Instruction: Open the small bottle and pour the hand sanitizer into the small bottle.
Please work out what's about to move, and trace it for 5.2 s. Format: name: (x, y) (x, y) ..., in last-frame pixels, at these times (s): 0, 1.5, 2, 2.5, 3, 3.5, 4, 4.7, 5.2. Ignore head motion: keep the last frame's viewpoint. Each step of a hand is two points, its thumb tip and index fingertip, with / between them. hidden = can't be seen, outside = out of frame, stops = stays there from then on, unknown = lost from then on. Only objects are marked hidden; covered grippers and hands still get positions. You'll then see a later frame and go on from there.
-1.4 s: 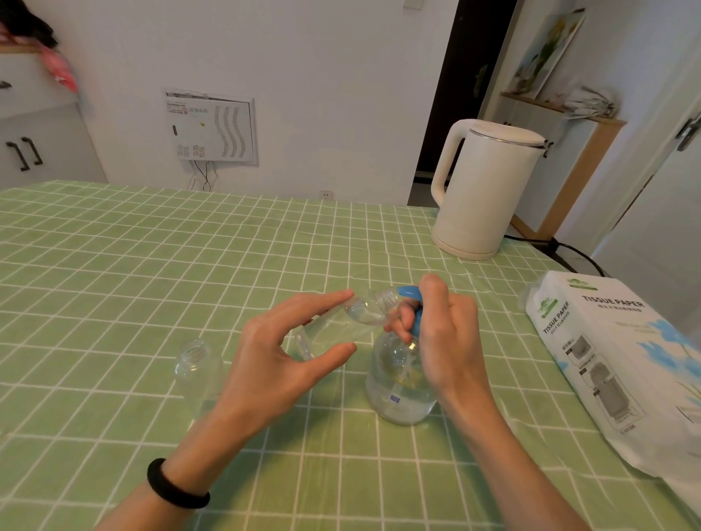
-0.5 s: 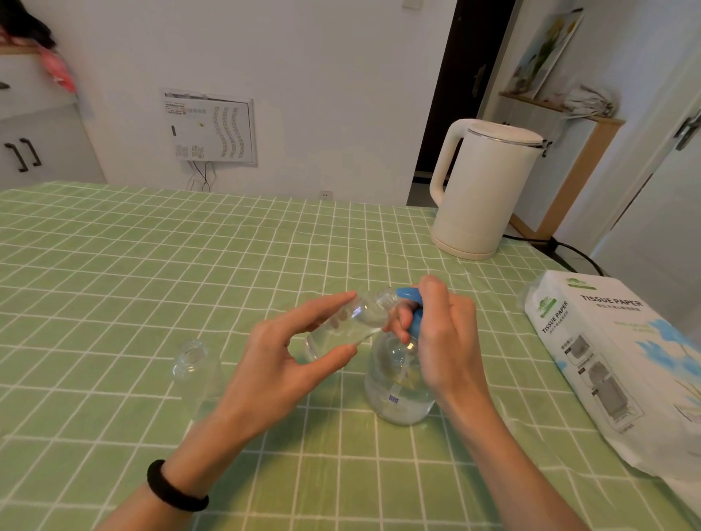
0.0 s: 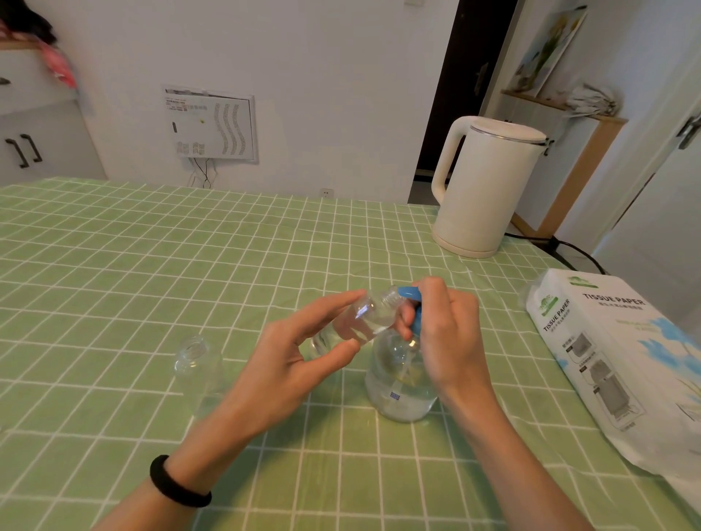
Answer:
left hand: (353, 343)/(361, 292) (354, 342)/(345, 294) (355, 344)/(347, 295) (357, 346)/(349, 295) (358, 350)/(353, 296) (358, 350)/(355, 294) (358, 346)/(354, 290) (358, 346)/(350, 294) (354, 344)/(347, 295)

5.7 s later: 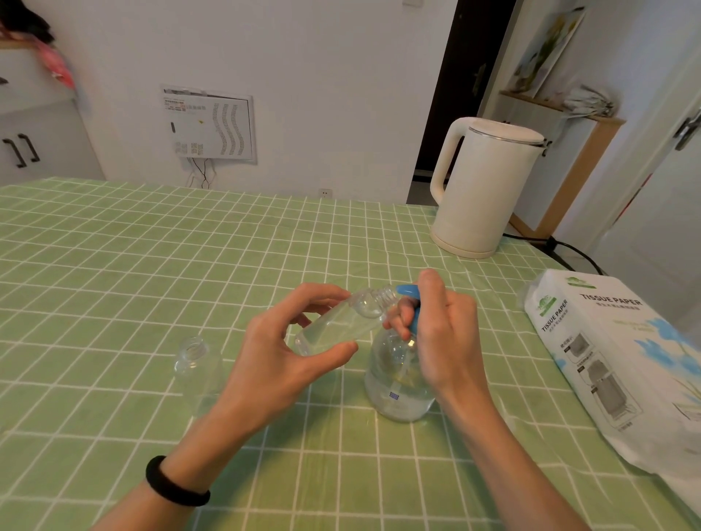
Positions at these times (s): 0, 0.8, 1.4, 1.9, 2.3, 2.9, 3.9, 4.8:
small clear plastic bottle: (342, 322) (343, 323) (347, 325) (351, 323) (352, 322) (354, 323) stops
right hand: (425, 271)/(405, 334) (416, 285)/(402, 333) (417, 283)/(403, 333) (417, 283)/(402, 332) (417, 282)/(403, 331) (419, 285)/(402, 333) (418, 283)/(404, 332) (419, 275)/(406, 333)

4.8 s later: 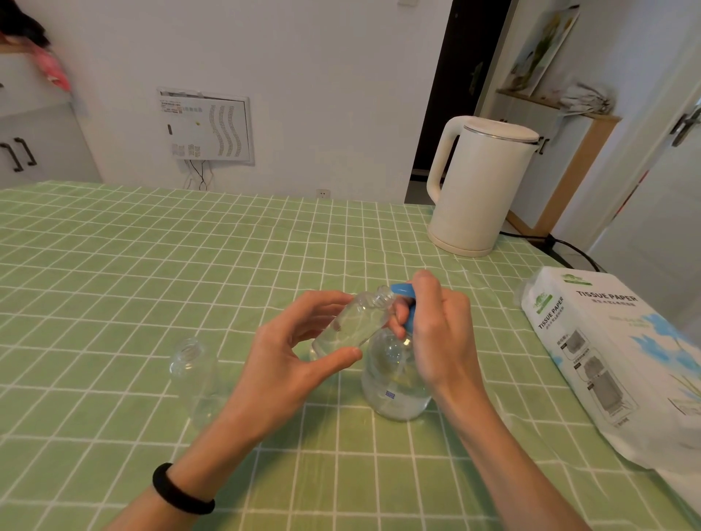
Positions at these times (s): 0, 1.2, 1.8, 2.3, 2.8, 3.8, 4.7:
small clear plastic bottle: (353, 325) (354, 325) (355, 325) (311, 313) (292, 311) (289, 322) hidden
small clear plastic bottle: (196, 380) (196, 380) (196, 380) (196, 380) (196, 380) (196, 380) (328, 306)
left hand: (360, 351)/(351, 295) (367, 352)/(353, 295) (364, 354)/(352, 298) (314, 328)/(306, 290) (293, 326)/(282, 291) (238, 397)/(162, 335) (331, 332)/(335, 279)

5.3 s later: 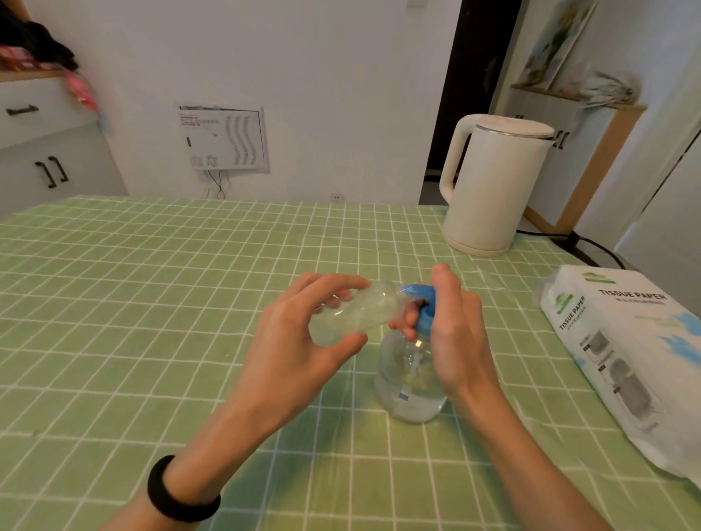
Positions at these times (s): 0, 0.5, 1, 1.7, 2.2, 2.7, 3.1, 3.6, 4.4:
right hand: (437, 266)/(412, 331) (421, 282)/(410, 332) (421, 284)/(412, 332) (426, 274)/(408, 333) (424, 276)/(413, 334) stops

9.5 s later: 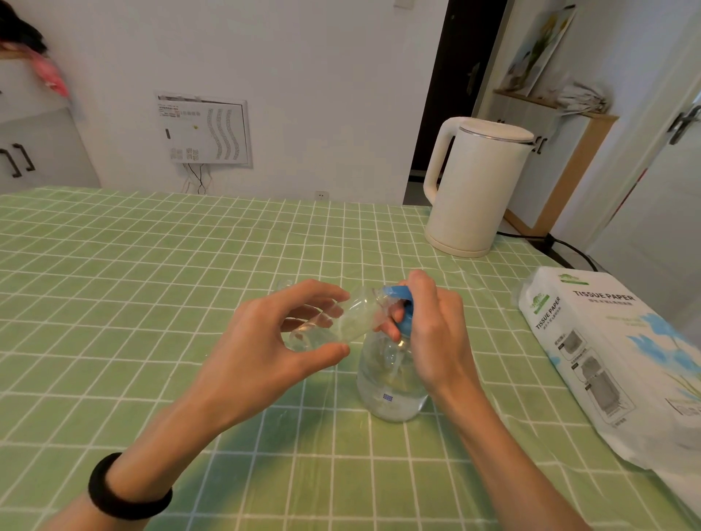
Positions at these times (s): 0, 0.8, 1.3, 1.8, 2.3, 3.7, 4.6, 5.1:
right hand: (408, 275)/(400, 328) (407, 284)/(403, 328) (407, 277)/(403, 328) (411, 267)/(401, 326) (408, 274)/(402, 326) (406, 280)/(403, 328) (404, 281)/(402, 325) (402, 247)/(372, 295)

